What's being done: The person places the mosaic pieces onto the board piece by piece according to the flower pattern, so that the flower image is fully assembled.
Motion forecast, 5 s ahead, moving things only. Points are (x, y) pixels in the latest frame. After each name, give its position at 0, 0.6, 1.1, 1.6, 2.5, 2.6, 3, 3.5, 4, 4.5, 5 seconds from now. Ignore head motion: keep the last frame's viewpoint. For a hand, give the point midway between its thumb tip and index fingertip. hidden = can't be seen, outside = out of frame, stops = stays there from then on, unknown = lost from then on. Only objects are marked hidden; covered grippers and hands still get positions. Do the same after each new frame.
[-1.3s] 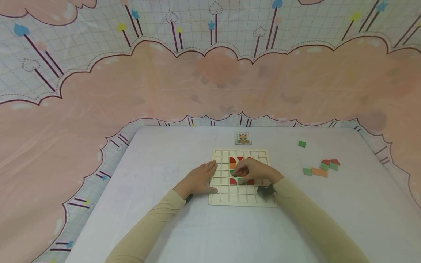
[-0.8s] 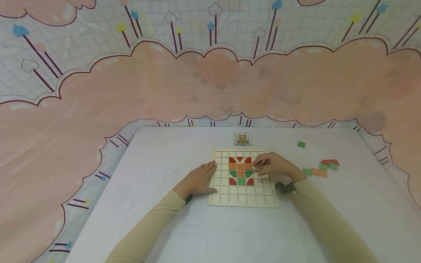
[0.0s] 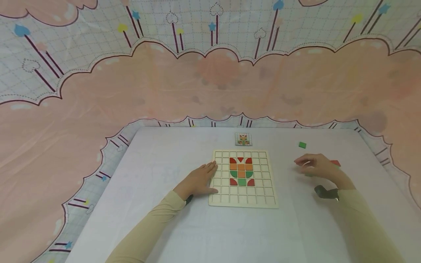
green square tile: (308, 172) (308, 172) (308, 172) (306, 170) (300, 169) (300, 169) (300, 169) (299, 171) (284, 171) (263, 177) (259, 182)
right hand: (292, 167) (305, 171) (304, 173) (300, 172) (297, 170) (298, 171) (297, 171) (296, 171) (281, 172) (260, 178) (256, 182)

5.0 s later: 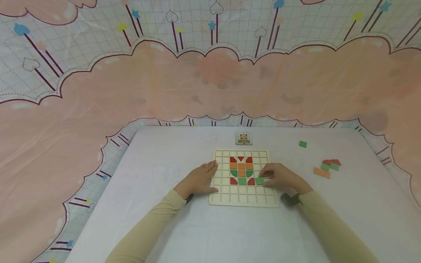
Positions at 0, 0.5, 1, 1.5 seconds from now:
right hand: (256, 181) (256, 181) (268, 175) (304, 168)

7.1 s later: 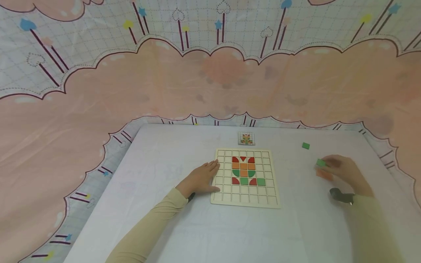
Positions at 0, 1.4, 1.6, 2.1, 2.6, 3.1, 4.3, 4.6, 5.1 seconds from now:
green square tile: (321, 164) (239, 175) (233, 178) (228, 180) stops
right hand: (316, 164) (236, 176) (229, 179) (224, 181) (226, 180) (248, 173) (323, 164) (323, 168) (318, 166)

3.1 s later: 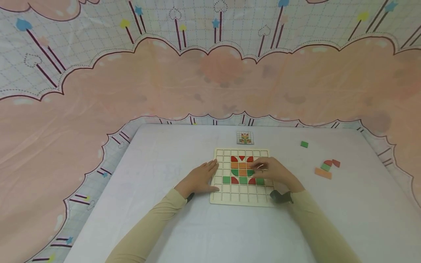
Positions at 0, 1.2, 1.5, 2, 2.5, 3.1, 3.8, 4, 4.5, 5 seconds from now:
green square tile: (326, 168) (326, 168) (326, 167) (320, 164) (307, 162) (303, 162) (288, 164) (275, 168) (248, 181) (243, 187)
right hand: (247, 172) (321, 162) (321, 167) (316, 165) (304, 161) (299, 163) (284, 165) (272, 169) (246, 182) (241, 187)

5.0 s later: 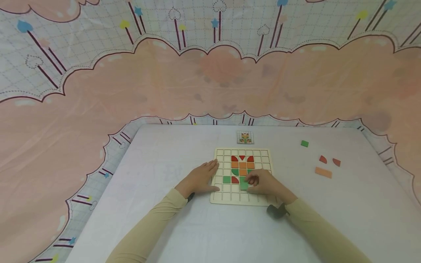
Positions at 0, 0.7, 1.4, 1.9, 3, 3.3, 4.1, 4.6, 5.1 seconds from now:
orange square tile: (328, 174) (328, 174) (328, 174) (328, 174) (328, 174) (328, 174) (323, 170) (321, 168) (296, 171)
right hand: (242, 187) (242, 188) (287, 165) (316, 157) (318, 164) unknown

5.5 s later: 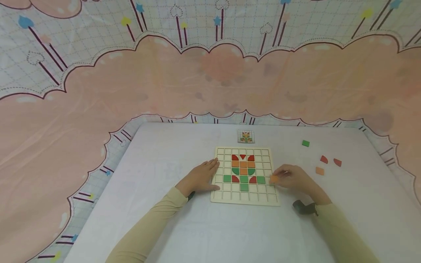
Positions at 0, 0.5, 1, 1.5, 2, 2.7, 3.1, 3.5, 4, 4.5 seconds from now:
orange square tile: (274, 179) (255, 187) stops
orange square tile: (320, 171) (320, 171) (320, 171) (320, 171) (320, 171) (320, 171) (320, 171) (320, 171) (317, 170) (305, 169)
right hand: (269, 179) (251, 188) (249, 189) (251, 188) (263, 180) (321, 167) (324, 170) (317, 171) (314, 171) (301, 169)

